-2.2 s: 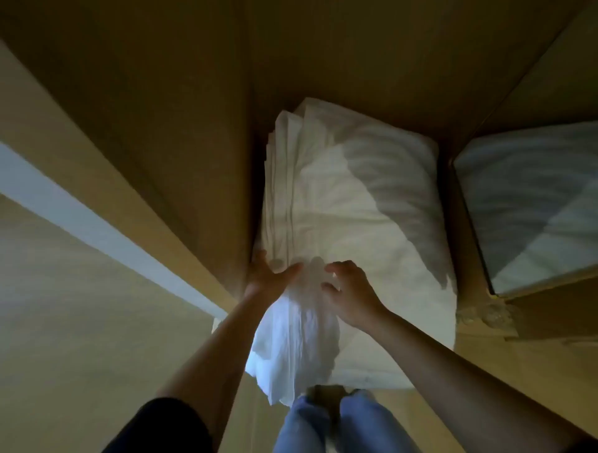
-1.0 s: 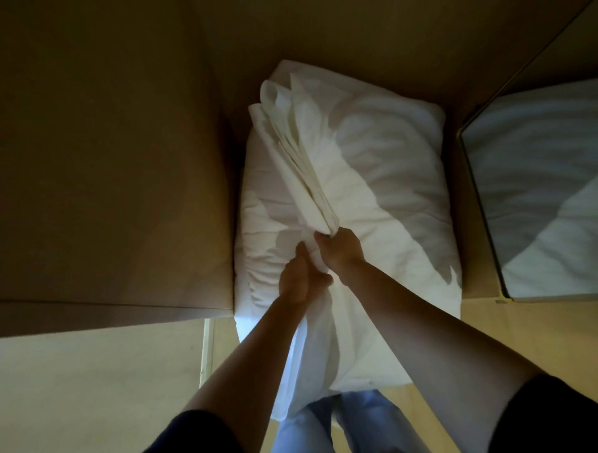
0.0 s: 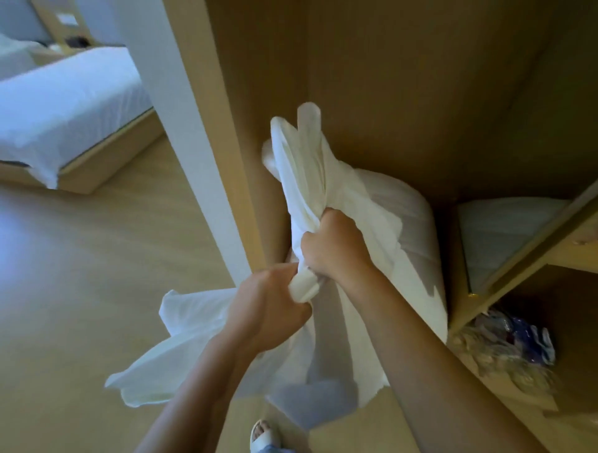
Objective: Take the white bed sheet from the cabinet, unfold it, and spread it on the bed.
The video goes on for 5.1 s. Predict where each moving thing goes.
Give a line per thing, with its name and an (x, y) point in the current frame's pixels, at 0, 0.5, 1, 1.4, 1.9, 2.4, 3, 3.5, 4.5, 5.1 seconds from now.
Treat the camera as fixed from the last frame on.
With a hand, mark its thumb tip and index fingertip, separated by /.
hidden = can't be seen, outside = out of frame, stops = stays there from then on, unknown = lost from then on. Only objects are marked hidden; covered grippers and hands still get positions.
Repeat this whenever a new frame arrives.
white bed sheet: (313, 280) (115, 327) outside outside (22, 186) (58, 126) (77, 92) (84, 63) (102, 66) (107, 83)
left hand: (299, 305)/(301, 296) (89, 349)/(102, 330) outside outside (11, 145)/(21, 156) (48, 108)/(54, 105) (71, 62)/(75, 60) (82, 35)/(83, 29) (83, 31)/(85, 29) (70, 47)/(71, 45)
right hand: (305, 230)/(314, 230) (107, 275)/(120, 259) outside/(1, 270) outside (18, 158)/(7, 152) (41, 99)/(54, 103) (65, 59)/(66, 65) (78, 29)/(78, 34) (83, 31)/(81, 32) (76, 41)/(71, 39)

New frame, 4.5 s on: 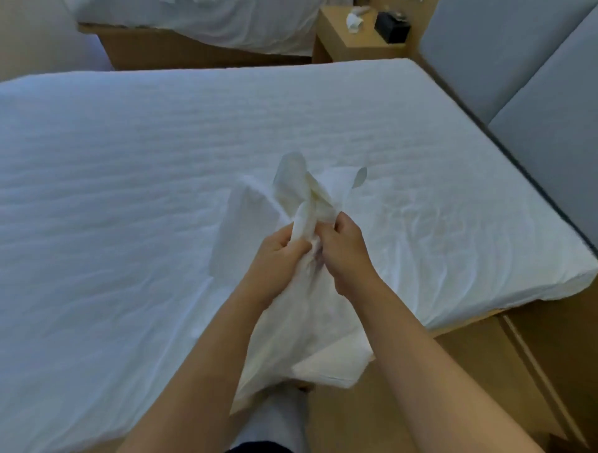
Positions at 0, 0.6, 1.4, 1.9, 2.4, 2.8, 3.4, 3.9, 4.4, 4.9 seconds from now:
white bed sheet: (299, 276) (288, 287) (189, 280) (187, 282) (239, 242) (320, 248) (309, 260) (303, 254) (303, 254) (289, 259)
left hand: (309, 242)/(322, 243) (243, 206)/(250, 207) (181, 282)/(152, 269) (192, 255)/(184, 243) (326, 178)/(327, 177) (463, 184)/(445, 174) (423, 254)/(417, 252) (408, 244)/(398, 244) (240, 290)/(204, 294) (191, 321)/(196, 311)
right hand: (315, 220)/(307, 216) (286, 190)/(272, 183) (194, 207)/(183, 201) (193, 217)/(198, 208) (325, 139)/(318, 116) (445, 151)/(441, 140) (446, 231)/(443, 229) (434, 224)/(431, 204) (277, 268)/(269, 248) (188, 293)/(189, 276)

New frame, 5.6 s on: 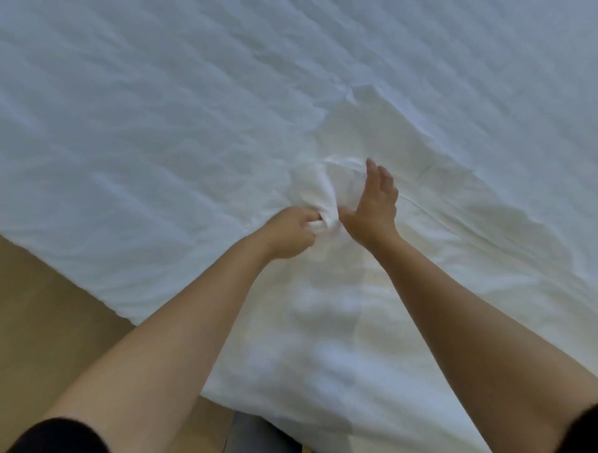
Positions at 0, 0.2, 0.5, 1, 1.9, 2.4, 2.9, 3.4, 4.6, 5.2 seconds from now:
white bed sheet: (383, 285) (383, 297) (388, 304) (376, 282) (417, 321) (430, 328) (460, 358) (455, 333) outside outside
left hand: (306, 237)/(324, 232) (283, 284)/(296, 297) (348, 289)/(333, 245) (397, 338)/(408, 313) outside/(467, 439) outside outside/(523, 431) (527, 320)/(541, 297) outside outside
right hand: (339, 202)/(369, 156) (361, 238)/(353, 197) (375, 272)/(386, 244) (408, 340)/(410, 347) outside outside/(534, 433) outside (555, 342)/(567, 319) outside outside

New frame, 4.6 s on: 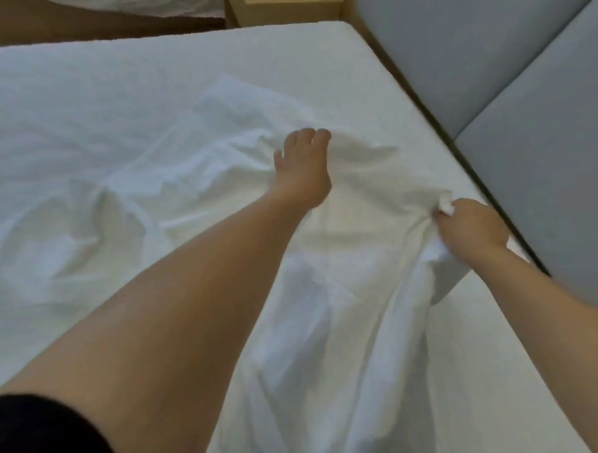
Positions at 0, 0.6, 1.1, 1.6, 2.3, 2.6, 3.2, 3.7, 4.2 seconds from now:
white bed sheet: (290, 262) (296, 291) (227, 349) (38, 441) outside outside outside outside outside
left hand: (312, 169)/(323, 135) (277, 331)/(279, 281) (73, 386)/(80, 379) outside outside outside outside outside outside
right hand: (443, 208)/(449, 219) (336, 322)/(366, 296) (126, 445)/(164, 375) outside outside outside outside outside outside

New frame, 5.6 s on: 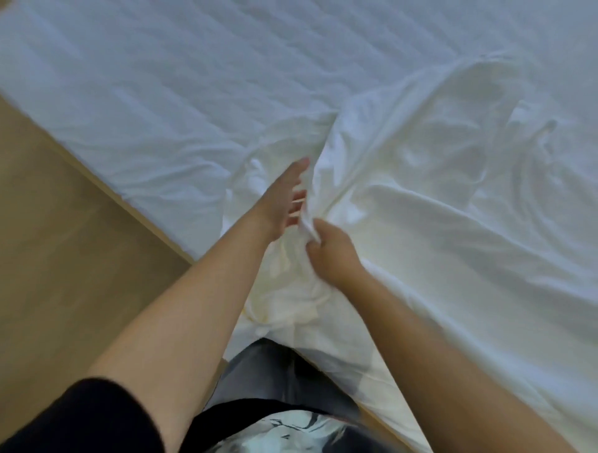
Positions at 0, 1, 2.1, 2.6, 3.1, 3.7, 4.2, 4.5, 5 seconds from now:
white bed sheet: (420, 234) (441, 229) (439, 265) (528, 129) (440, 182) (441, 209) (443, 247) (445, 249) (445, 269)
left hand: (318, 165)/(320, 181) (382, 189)/(391, 182) (356, 204)/(366, 201) outside (349, 158)/(357, 148) (385, 137)/(371, 133) (338, 218)/(345, 227) (383, 143)/(357, 155) (353, 227)/(347, 245)
right hand: (311, 239)/(305, 226) (363, 235)/(357, 238) (357, 242)/(371, 219) outside (382, 94)/(398, 102) (323, 185)/(321, 169) (398, 190)/(391, 190) (376, 201)/(381, 212) (371, 237)/(374, 178)

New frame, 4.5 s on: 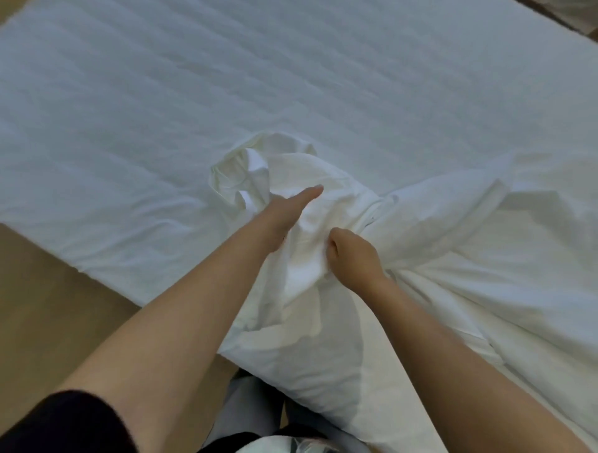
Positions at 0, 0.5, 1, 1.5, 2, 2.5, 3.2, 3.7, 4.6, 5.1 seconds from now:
white bed sheet: (402, 280) (402, 306) (421, 340) (421, 428) outside outside (433, 449) outside outside outside
left hand: (325, 190)/(307, 198) (306, 283)/(301, 306) (331, 314)/(363, 251) (255, 378)/(243, 430) (493, 372)/(518, 415) unknown
right hand: (333, 240)/(338, 252) (333, 278)/(327, 218) (351, 277)/(364, 298) (405, 317)/(431, 341) (427, 335)/(454, 360) (509, 261)/(565, 334) (427, 310)/(441, 298) unknown

